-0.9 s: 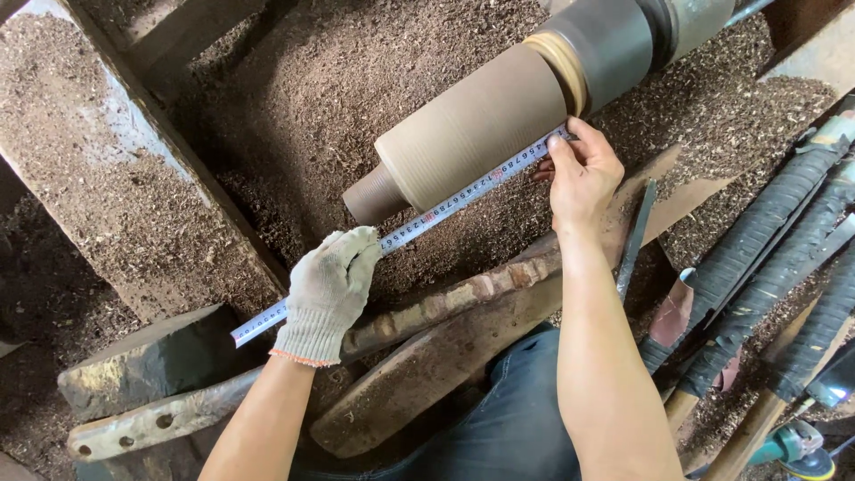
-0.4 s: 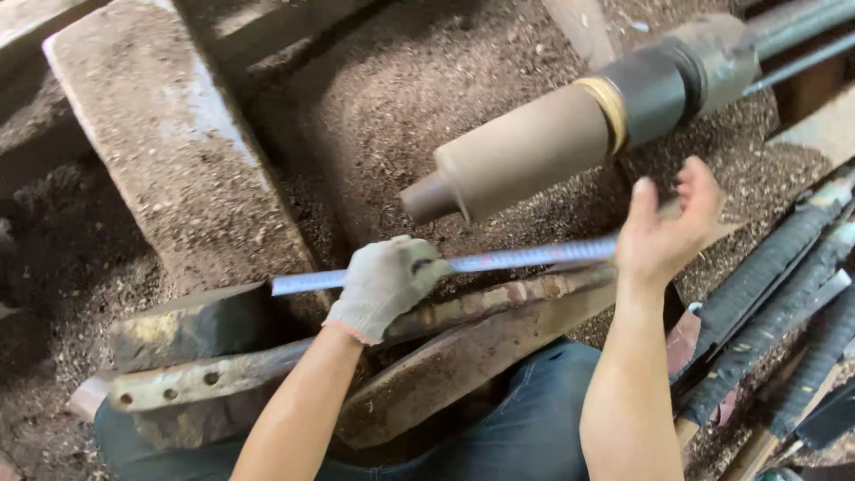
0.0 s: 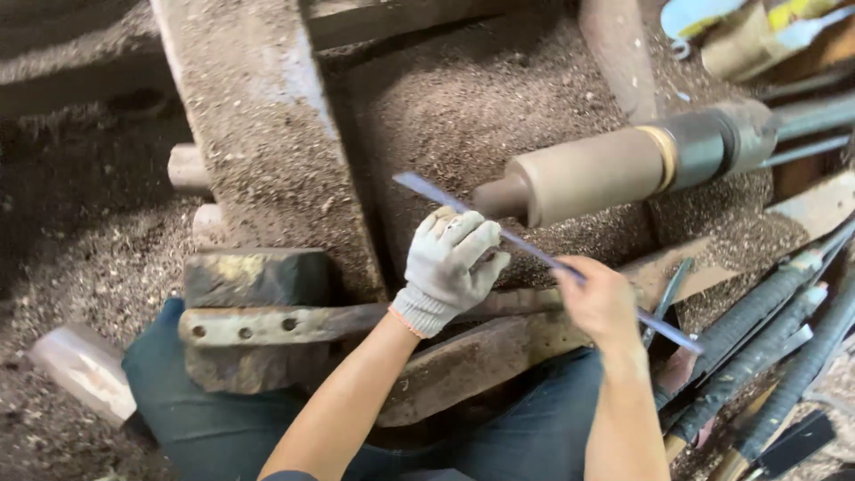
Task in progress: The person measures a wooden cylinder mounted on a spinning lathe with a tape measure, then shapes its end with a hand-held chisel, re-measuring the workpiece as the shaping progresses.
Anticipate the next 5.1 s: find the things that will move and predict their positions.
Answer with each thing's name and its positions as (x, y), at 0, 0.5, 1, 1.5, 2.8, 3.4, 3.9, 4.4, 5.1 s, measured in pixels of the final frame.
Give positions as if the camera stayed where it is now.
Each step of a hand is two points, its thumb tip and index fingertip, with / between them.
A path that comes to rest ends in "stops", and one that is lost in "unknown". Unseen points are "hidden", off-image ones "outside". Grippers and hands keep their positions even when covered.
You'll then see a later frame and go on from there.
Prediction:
flexible metal ruler: (545, 259) (807, 415) (837, 472) stops
chisel with black-wrapped handle and metal collar: (651, 331) (651, 331) (609, 398) (604, 402) (561, 432) (563, 417) (562, 409) (575, 404) (554, 419)
left hand: (503, 253)/(493, 236) (493, 205)/(479, 205) (480, 216)/(474, 204) (521, 426)/(544, 395) (480, 332)/(516, 287) (527, 307)/(528, 286) (523, 312)/(521, 299) (527, 310)/(523, 297) (525, 318)/(526, 304)
right hand: (558, 275)/(561, 260) outside (569, 464)/(619, 467) outside outside/(587, 448) outside/(586, 414) outside/(586, 405) outside/(602, 399) outside/(579, 417)

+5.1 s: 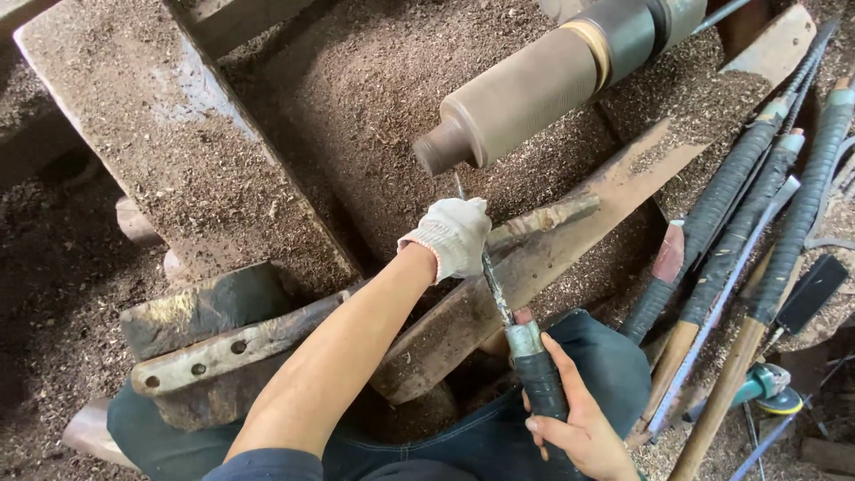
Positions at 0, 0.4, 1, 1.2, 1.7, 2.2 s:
chisel with black-wrapped handle and metal collar: (526, 343) (540, 331) (550, 325) (538, 332) (529, 341) (547, 324)
right hand: (530, 425)/(543, 334) (559, 414)/(555, 319) (572, 404)/(564, 311) (557, 415)/(556, 323) (536, 421)/(547, 332) (572, 405)/(563, 313)

